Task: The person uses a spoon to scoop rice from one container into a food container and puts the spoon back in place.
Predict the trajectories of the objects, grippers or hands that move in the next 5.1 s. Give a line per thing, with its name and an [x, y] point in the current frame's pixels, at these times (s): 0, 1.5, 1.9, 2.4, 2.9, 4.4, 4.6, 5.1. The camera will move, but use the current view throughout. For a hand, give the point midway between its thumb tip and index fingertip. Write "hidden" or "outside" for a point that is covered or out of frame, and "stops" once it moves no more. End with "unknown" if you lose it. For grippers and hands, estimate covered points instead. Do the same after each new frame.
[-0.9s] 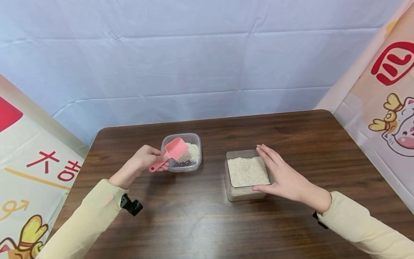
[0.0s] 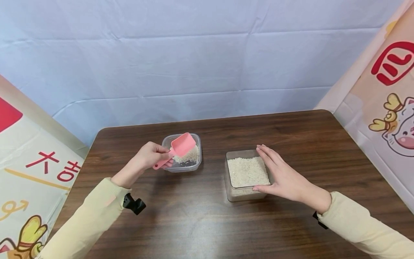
pink plastic scoop: [179, 148] [197, 149] [202, 150] [209, 150] [217, 151] [238, 159] [239, 162] [240, 167]
left hand: [177, 155] [193, 158] [197, 160] [205, 160] [213, 160] [232, 167] [233, 169] [235, 174]

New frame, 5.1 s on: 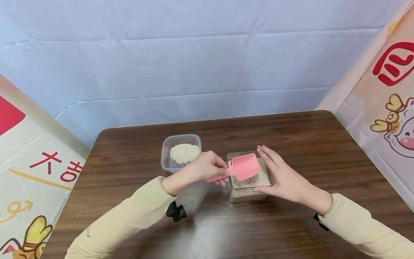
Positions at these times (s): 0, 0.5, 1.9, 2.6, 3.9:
pink plastic scoop: [241, 168] [240, 172] [239, 176] stops

